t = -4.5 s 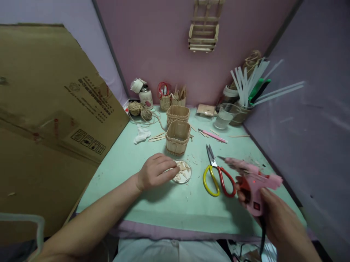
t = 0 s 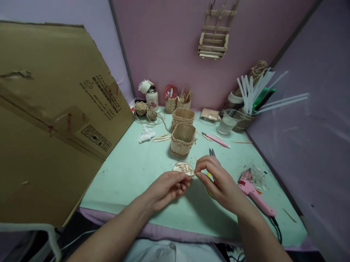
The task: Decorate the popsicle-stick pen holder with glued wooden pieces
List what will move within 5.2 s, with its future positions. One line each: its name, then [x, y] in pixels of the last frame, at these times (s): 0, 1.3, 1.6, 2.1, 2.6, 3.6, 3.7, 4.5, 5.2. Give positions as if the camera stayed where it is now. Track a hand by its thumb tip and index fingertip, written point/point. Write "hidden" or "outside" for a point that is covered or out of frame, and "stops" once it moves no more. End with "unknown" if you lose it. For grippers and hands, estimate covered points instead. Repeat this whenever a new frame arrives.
thin wooden sliver: [192, 175] [192, 175] [196, 172] [196, 157] [194, 138] [183, 139] stops
left hand: [188, 173]/[190, 181] [195, 178]/[192, 179] [184, 172]/[183, 169] [177, 139]/[177, 141] [177, 129]/[178, 134] [172, 131]/[174, 133] stops
right hand: [198, 173]/[197, 176] [193, 176]/[191, 175] [199, 171]/[197, 168] [199, 159]/[197, 156] [197, 140]/[194, 138] [188, 141]/[187, 144] [188, 140]/[186, 142] [187, 141]/[186, 142] [186, 137]/[190, 133]

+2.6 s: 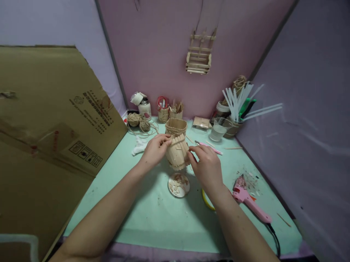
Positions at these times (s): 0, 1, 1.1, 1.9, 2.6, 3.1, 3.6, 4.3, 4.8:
thin wooden sliver: [187, 149] [176, 151] stops
right hand: [190, 151]/[187, 149] [182, 152]/[180, 155] [181, 152]/[180, 154] [181, 152]/[180, 153] [180, 148]/[183, 144] [179, 149]/[183, 144] [184, 145]/[187, 141] [180, 151]/[183, 144] [182, 150]/[185, 138]

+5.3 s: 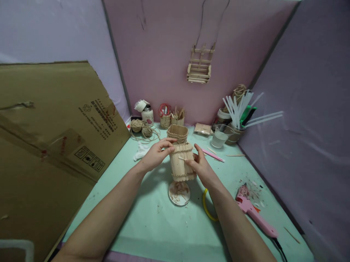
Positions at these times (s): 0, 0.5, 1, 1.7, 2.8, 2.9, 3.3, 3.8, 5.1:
left hand: [176, 147]/[174, 153] [176, 146]/[174, 152] [173, 158]/[173, 160] [159, 163]/[161, 169] [171, 178]/[172, 180] [171, 178]/[172, 180] [172, 181]/[174, 183] [177, 186]/[180, 187] [180, 187]/[182, 191]
right hand: [186, 159]/[195, 144] [187, 159]/[198, 142] [201, 158]/[202, 153] [207, 185]/[212, 196] [189, 192]/[186, 198] [187, 192]/[186, 199] [190, 184]/[189, 186] [194, 182]/[192, 180] [193, 183]/[191, 181]

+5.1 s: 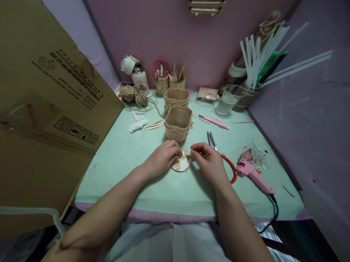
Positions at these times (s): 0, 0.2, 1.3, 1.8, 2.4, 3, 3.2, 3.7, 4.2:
small wooden piece: [181, 154] [180, 153] [182, 151] [182, 152] [180, 151] [170, 144] [170, 144] [176, 151] [176, 150]
left hand: [178, 155]/[181, 159] [176, 150]/[180, 152] [185, 151]/[179, 145] [185, 152]/[178, 146] [183, 150]/[177, 144] [173, 144]/[168, 140] [173, 144]/[168, 140] [178, 151]/[176, 147] [180, 151]/[175, 146]
right hand: [192, 151]/[191, 149] [191, 151]/[189, 149] [186, 151]/[186, 151] [185, 151]/[185, 151] [188, 151]/[188, 151] [189, 154]/[186, 155] [185, 155]/[183, 158] [184, 152]/[181, 152] [183, 150]/[184, 150]

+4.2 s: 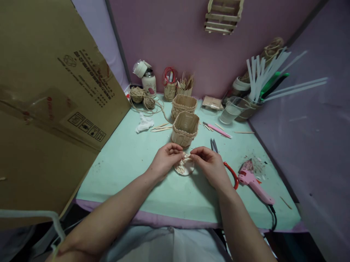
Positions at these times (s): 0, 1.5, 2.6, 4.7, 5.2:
pink hot glue gun: [252, 182] [252, 182] [252, 181] hidden [226, 186]
small wooden piece: [184, 154] [186, 154] [188, 156] [189, 159] [189, 159]
small wooden piece: [190, 155] [191, 153] [201, 181] stops
left hand: [187, 154]/[182, 150] [191, 155]/[184, 153] [190, 154]/[186, 151] [192, 160]/[190, 160] [192, 160]/[190, 160]
right hand: [191, 154]/[191, 154] [194, 153]/[191, 154] [252, 180]/[259, 175] unknown

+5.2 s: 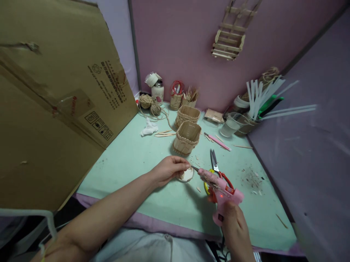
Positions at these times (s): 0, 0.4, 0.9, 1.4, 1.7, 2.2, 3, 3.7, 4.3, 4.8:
pink hot glue gun: [223, 192] [223, 193] [223, 194] [246, 190] stops
small wooden piece: [199, 189] [199, 189] [199, 189] [199, 189] [199, 189] [198, 188] [188, 165] stops
left hand: [192, 165]/[190, 166] [192, 165]/[190, 165] [192, 165]/[189, 165] [190, 160]/[187, 161] [190, 161]/[187, 162] [191, 163]/[188, 164] [188, 160]/[185, 161] stops
right hand: [228, 198]/[209, 178] [227, 199]/[209, 183] [225, 198]/[206, 195] [240, 195]/[232, 194] [242, 187]/[250, 186] [200, 185]/[198, 190] [190, 161]/[190, 161] stops

